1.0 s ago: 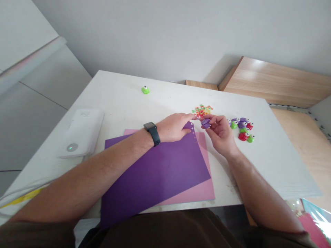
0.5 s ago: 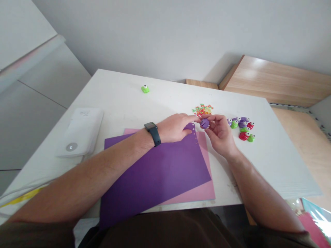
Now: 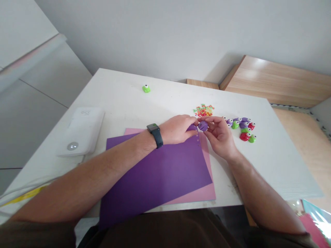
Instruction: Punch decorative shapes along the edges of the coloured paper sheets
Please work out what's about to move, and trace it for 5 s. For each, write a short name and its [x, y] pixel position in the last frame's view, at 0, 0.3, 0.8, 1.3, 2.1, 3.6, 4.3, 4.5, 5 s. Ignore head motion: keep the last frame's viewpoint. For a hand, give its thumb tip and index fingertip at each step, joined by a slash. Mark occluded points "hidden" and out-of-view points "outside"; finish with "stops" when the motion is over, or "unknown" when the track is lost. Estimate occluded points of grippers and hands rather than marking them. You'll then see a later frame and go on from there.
purple craft punch: [203, 126] [203, 127] [202, 127] [204, 123] [207, 122] [208, 122] [210, 120] [209, 123] [208, 127]
left hand: [197, 132]/[198, 126] [198, 132]/[197, 128] [197, 131]/[196, 128] [196, 131]/[195, 127] [196, 131]/[195, 127] [195, 131]/[194, 126] [193, 130]/[193, 119] [194, 128]/[192, 123] [192, 124]/[190, 122]
right hand: [203, 132]/[208, 122] [202, 132]/[206, 123] [201, 133]/[202, 122] [205, 127]/[207, 119] [206, 126]/[206, 121] [208, 124]/[209, 120] [207, 124]/[212, 118] [206, 128]/[211, 120] [206, 131]/[210, 123]

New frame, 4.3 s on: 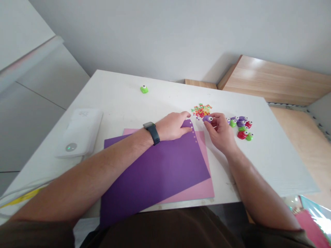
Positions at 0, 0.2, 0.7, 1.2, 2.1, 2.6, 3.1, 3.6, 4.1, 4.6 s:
purple craft punch: [207, 119] [206, 122] [205, 126] [203, 129] [201, 134] stops
left hand: [191, 129]/[191, 118] [191, 128]/[190, 122] [190, 123]/[188, 122] [189, 117]/[187, 119] [188, 114]/[185, 116] stops
right hand: [205, 123]/[209, 117] [204, 127]/[209, 119] [203, 130]/[207, 122] [203, 134]/[201, 125] [200, 135]/[198, 132] [200, 136]/[198, 133] [200, 136]/[198, 132] [200, 136]/[198, 133] stops

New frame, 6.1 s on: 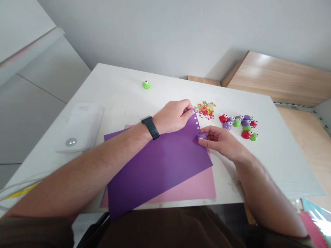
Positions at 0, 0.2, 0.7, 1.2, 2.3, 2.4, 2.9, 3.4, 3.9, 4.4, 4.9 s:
purple craft punch: [202, 136] [202, 136] [201, 137] [202, 137] [202, 135] [202, 135] [202, 135] [208, 128] [210, 125] [207, 128] [207, 127]
right hand: [198, 141]/[197, 135] [198, 141]/[198, 134] [198, 142]/[197, 134] [198, 142]/[198, 135] [198, 140]/[198, 134] [198, 139]/[198, 134] [199, 140]/[199, 133] [206, 130]/[205, 125] [212, 124]/[208, 122] [203, 131]/[203, 127] [205, 130]/[205, 125]

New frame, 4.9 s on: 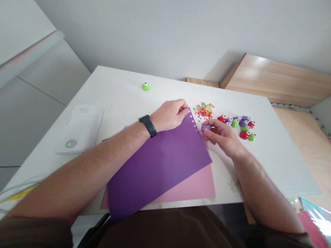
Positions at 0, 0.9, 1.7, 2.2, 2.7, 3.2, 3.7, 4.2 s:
purple paper sheet: [156, 158] [155, 157] [156, 157] [155, 158] [152, 161] [152, 164] [145, 171] [140, 177]
purple craft punch: [206, 128] [205, 132] [205, 133] [207, 129] [219, 127] [219, 125] hidden hidden
left hand: [189, 110]/[187, 113] [189, 109]/[187, 112] [188, 109]/[186, 112] [188, 111]/[186, 113] [188, 113]/[186, 116] [188, 113]/[186, 116] [177, 121]/[175, 123] [165, 124]/[165, 128]
right hand: [204, 130]/[203, 126] [203, 135]/[201, 131] [203, 136]/[201, 131] [203, 132]/[203, 126] [216, 128]/[215, 123] [222, 123]/[218, 122] [221, 117]/[220, 116] [176, 100]/[177, 93]

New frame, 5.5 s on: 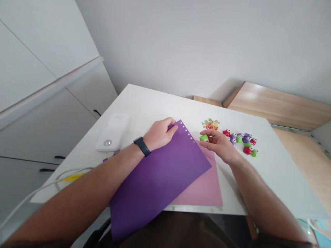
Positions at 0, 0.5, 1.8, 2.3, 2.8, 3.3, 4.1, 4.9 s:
green craft punch: [204, 138] [203, 139] [200, 145] stops
right hand: [200, 142]/[201, 134] [203, 143]/[200, 135] [198, 150]/[196, 141] [198, 150]/[195, 141] [197, 150]/[195, 141] [197, 150]/[194, 141] stops

